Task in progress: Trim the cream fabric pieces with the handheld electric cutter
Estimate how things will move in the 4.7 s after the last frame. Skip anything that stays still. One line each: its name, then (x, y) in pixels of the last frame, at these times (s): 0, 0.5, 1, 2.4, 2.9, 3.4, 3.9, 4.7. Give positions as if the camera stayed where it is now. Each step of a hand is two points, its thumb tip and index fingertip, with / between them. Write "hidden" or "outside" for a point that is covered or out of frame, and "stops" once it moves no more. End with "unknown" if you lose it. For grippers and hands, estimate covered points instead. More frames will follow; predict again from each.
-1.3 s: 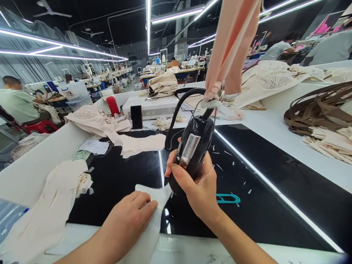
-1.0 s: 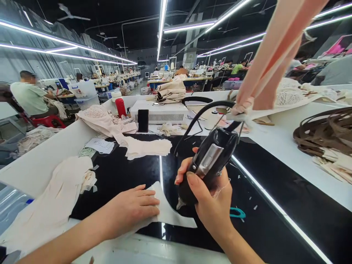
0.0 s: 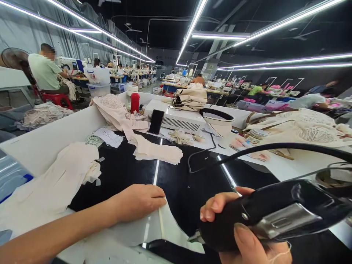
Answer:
black handheld electric cutter: (278, 216) (226, 168) (216, 168) (232, 179) (222, 181) (214, 180) (263, 211) (250, 202)
cream fabric piece with curved edge: (151, 226) (152, 228) (151, 226) (151, 225) (151, 224) (150, 222) (142, 212) (140, 215)
left hand: (157, 202)/(164, 203) (158, 203)/(166, 204) (154, 203)/(165, 203) (157, 207)/(167, 212) (158, 216)/(165, 220) (157, 215)/(164, 220) (165, 224)/(171, 229) (168, 234)/(175, 232)
right hand: (233, 210)/(236, 189) (198, 163)/(207, 155) (191, 166)/(200, 160) (205, 177)/(216, 167) (201, 183)/(208, 178) (197, 182)/(205, 180) (232, 213)/(239, 191) (223, 205)/(229, 194)

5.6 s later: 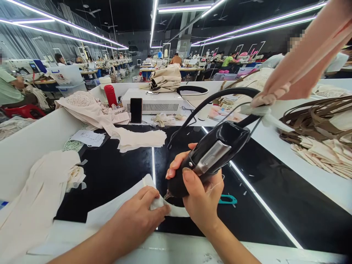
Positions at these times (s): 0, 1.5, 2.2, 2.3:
black handheld electric cutter: (210, 156) (220, 127) stops
cream fabric piece with curved edge: (133, 205) (137, 198) (143, 136) (143, 136)
left hand: (159, 210)/(170, 208) (148, 158)/(150, 158) (130, 123)/(128, 123) (131, 126)/(129, 125)
right hand: (179, 164)/(188, 157) (140, 195)/(145, 172) (153, 126)/(155, 124) (154, 126)/(156, 123)

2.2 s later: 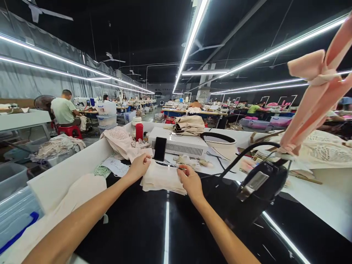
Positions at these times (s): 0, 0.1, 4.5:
left hand: (153, 160)/(150, 159) (153, 163)/(150, 162) outside
right hand: (175, 168)/(177, 166) (175, 168)/(178, 165) (169, 219)/(156, 210)

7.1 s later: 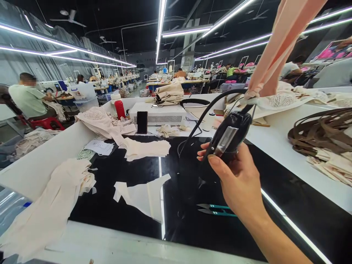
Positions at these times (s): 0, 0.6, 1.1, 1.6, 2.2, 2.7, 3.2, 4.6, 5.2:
black handheld electric cutter: (227, 139) (209, 180) (190, 174) (183, 171) (186, 171) (177, 173) (172, 172) (176, 171) (178, 170)
right hand: (207, 152)/(213, 140) (184, 198)/(192, 173) (181, 192)/(191, 170) (173, 187)/(184, 165) (172, 187)/(186, 165) (174, 187)/(185, 166) (172, 190)/(184, 166) (172, 187)/(184, 165) (169, 188)/(183, 165)

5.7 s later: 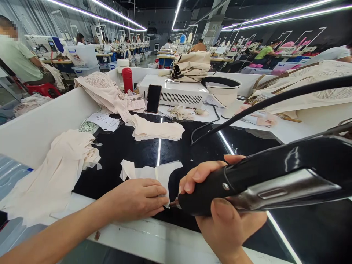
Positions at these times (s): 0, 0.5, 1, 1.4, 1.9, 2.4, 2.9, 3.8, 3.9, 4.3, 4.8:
black handheld electric cutter: (271, 179) (275, 181) (272, 179) (269, 183) (333, 163) (292, 166) (295, 169) (288, 164) (287, 165) (292, 168) (298, 173)
cream fabric piece with tabs: (152, 180) (154, 179) (153, 180) (152, 179) (151, 193) (149, 194) stops
left hand: (166, 206)/(170, 202) (164, 204)/(170, 198) (164, 207)/(170, 205) (163, 207)/(169, 205) (161, 227)/(165, 228) (184, 195)/(185, 192) (182, 195)/(184, 199) (182, 203)/(190, 206) stops
right hand: (213, 188)/(229, 158) (212, 191)/(228, 160) (210, 191)/(225, 161) (204, 186)/(220, 164) (261, 163)/(283, 146) (240, 166)/(257, 158) (241, 175)/(252, 165) (239, 166)/(255, 159) (235, 168)/(254, 159) (233, 168)/(257, 159) (242, 173)/(260, 164)

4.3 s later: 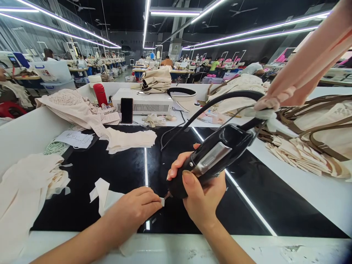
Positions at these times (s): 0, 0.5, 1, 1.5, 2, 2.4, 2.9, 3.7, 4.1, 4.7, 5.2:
black handheld electric cutter: (211, 158) (213, 161) (214, 164) (216, 165) (196, 156) (202, 155) (201, 156) (213, 164) (212, 167) (226, 183) (223, 186)
cream fabric piece with tabs: (124, 208) (124, 208) (128, 211) (130, 213) (130, 210) (130, 210) (129, 210) (129, 210) (130, 211) (131, 203) (129, 204)
left hand: (157, 208)/(164, 208) (157, 209)/(164, 208) (149, 200)/(157, 203) (139, 210)/(150, 209) (141, 209)/(150, 208) (141, 208)/(151, 207) (140, 208)/(151, 207) (140, 208)/(151, 207) (132, 210)/(146, 203) (127, 212)/(145, 207) (162, 245)/(155, 209)
right hand: (178, 165)/(194, 154) (183, 168)/(196, 158) (181, 175)/(193, 165) (184, 177)/(197, 155) (168, 164)/(181, 147) (173, 163)/(185, 146) (175, 163)/(188, 148) (180, 172)/(192, 153) (179, 175)/(194, 156) (180, 189)/(199, 167) (181, 192)/(197, 168)

